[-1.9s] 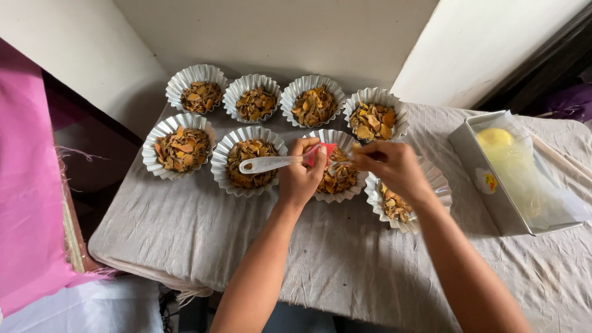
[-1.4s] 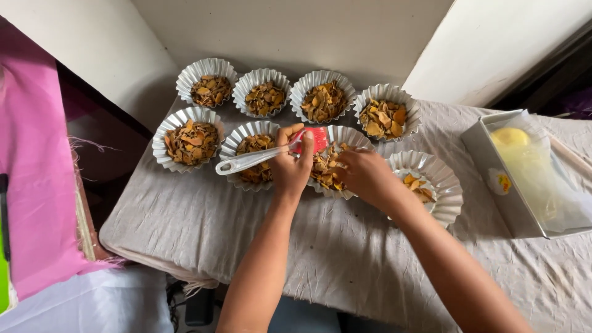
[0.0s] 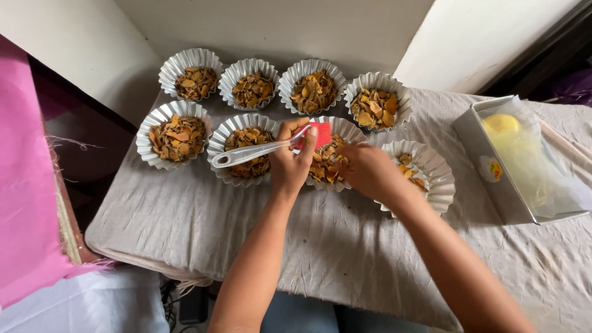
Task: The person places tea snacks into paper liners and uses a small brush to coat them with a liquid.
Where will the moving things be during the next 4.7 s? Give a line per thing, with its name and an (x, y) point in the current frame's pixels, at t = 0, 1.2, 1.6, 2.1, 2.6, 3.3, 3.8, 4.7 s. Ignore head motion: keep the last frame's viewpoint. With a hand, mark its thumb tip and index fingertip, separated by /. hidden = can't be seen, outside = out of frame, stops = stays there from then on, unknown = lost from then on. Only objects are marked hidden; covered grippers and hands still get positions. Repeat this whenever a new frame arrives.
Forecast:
red silicone brush with clear handle: (273, 147) (273, 146) (274, 147) (289, 147) (280, 150) (279, 150) (286, 152) (294, 155)
fluted metal tin: (332, 154) (332, 154) (332, 154) (332, 154) (332, 154) (332, 154) (353, 161) (360, 165)
left hand: (316, 132)/(309, 123) (318, 132)/(311, 124) (317, 134)/(311, 126) (330, 142)/(325, 135) (322, 136)/(315, 128) (316, 131)/(309, 123) (323, 136)/(317, 127) (342, 150)/(336, 142)
right hand: (337, 167)/(337, 155) (399, 176)/(404, 171) (353, 174)/(351, 172) (350, 146)/(345, 143) (393, 175)/(398, 156) (361, 194)/(363, 175) (359, 180)/(358, 171) (358, 162)/(358, 146)

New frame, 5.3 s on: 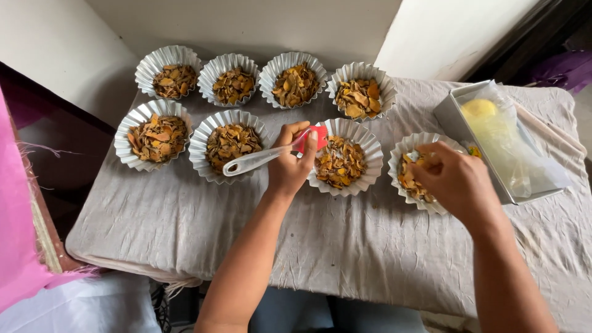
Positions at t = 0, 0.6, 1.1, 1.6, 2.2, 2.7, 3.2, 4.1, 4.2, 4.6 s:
red silicone brush with clear handle: (277, 152) (274, 152) (292, 155) (280, 152) (283, 150) (272, 149) (272, 144) (286, 156) (275, 151) (277, 152)
left hand: (313, 136)/(308, 126) (313, 133)/(307, 124) (333, 145)/(328, 136) (320, 136)/(313, 127) (327, 142)/(323, 133) (320, 139)/(316, 131) (316, 134)/(310, 126) (329, 142)/(323, 133) (319, 136)/(313, 127) (317, 136)/(311, 127)
right hand: (411, 167)/(411, 150) (334, 157)/(335, 153) (348, 152)/(350, 141) (370, 166)/(368, 153) (344, 148)/(342, 137) (397, 160)/(394, 150) (337, 178)/(332, 165) (359, 152)/(360, 139) (388, 151)/(391, 140) (378, 151)/(388, 136)

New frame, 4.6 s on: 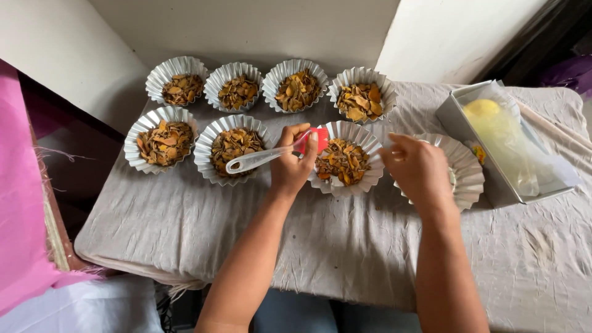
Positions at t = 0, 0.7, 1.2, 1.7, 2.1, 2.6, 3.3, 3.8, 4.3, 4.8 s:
left hand: (317, 137)/(311, 128) (324, 142)/(320, 135) (320, 139)/(315, 132) (321, 139)/(315, 133) (322, 140)/(318, 134) (321, 143)/(316, 134) (312, 136)/(306, 130) (313, 138)/(308, 134) (323, 145)/(318, 138) (313, 137)/(308, 132)
right hand: (379, 152)/(388, 137) (346, 145)/(348, 138) (391, 146)/(393, 137) (352, 172)/(354, 160) (340, 160)/(343, 149) (348, 148)/(350, 140) (355, 162)/(355, 146) (335, 165)/(335, 161) (342, 145)/(344, 139) (385, 154)/(387, 144)

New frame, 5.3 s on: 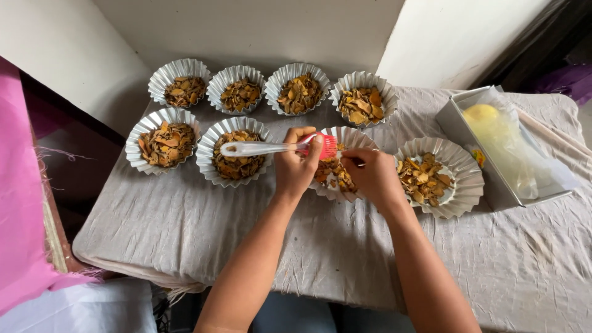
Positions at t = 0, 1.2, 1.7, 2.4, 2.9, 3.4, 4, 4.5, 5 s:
right hand: (343, 162)/(340, 155) (340, 176)/(336, 165) (349, 146)/(350, 143) (419, 165)/(420, 158) (318, 171)/(325, 150) (348, 157)/(353, 147) (347, 153)/(353, 142) (392, 161)/(397, 148) (346, 189)/(352, 168)

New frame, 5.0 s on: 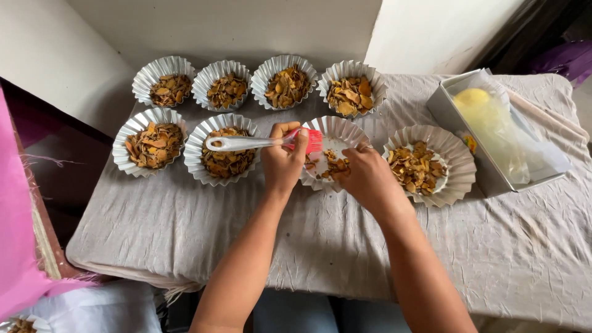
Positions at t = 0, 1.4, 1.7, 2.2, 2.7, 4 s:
red silicone brush with clear handle: (265, 142) (262, 139) (264, 138) (272, 141) (299, 149) (275, 135)
left hand: (307, 132)/(300, 127) (300, 129)/(295, 126) (302, 129)/(298, 126) (312, 132)/(307, 127) (340, 153)/(338, 147) (313, 131)/(307, 127)
right hand: (339, 179)/(345, 158) (339, 174)/(340, 157) (338, 164)/(340, 160) (344, 138)/(345, 132) (421, 151)/(417, 143) (325, 171)/(334, 147)

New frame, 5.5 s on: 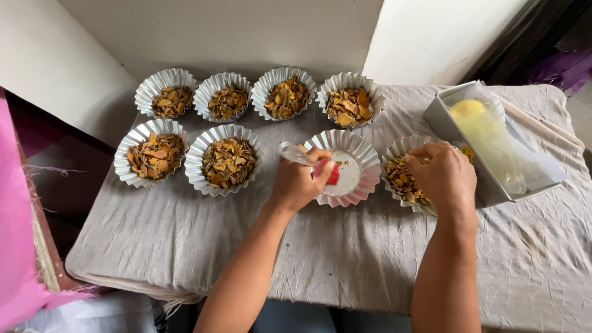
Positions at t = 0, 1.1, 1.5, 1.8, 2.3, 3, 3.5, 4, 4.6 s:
red silicone brush with clear handle: (309, 162) (285, 148) (271, 148) (268, 146) (268, 147) (260, 155) (184, 113) (222, 136) (224, 138)
fluted metal tin: (340, 167) (340, 167) (340, 167) (340, 167) (340, 167) (340, 167) (340, 167) (340, 167) (443, 286)
left hand: (330, 167)/(329, 161) (320, 150)/(318, 144) (300, 135)/(296, 129) (299, 135)/(294, 129) (305, 136)/(301, 131) (296, 138)/(292, 133) (196, 115)/(188, 134) (233, 128)/(207, 128) (391, 174)/(375, 156)
right hand: (408, 160)/(412, 156) (364, 157)/(361, 147) (317, 172)/(333, 153) (313, 166)/(319, 161) (329, 144)/(328, 138) (404, 163)/(412, 156) (373, 174)/(381, 162) (340, 212)/(343, 197) outside/(450, 326)

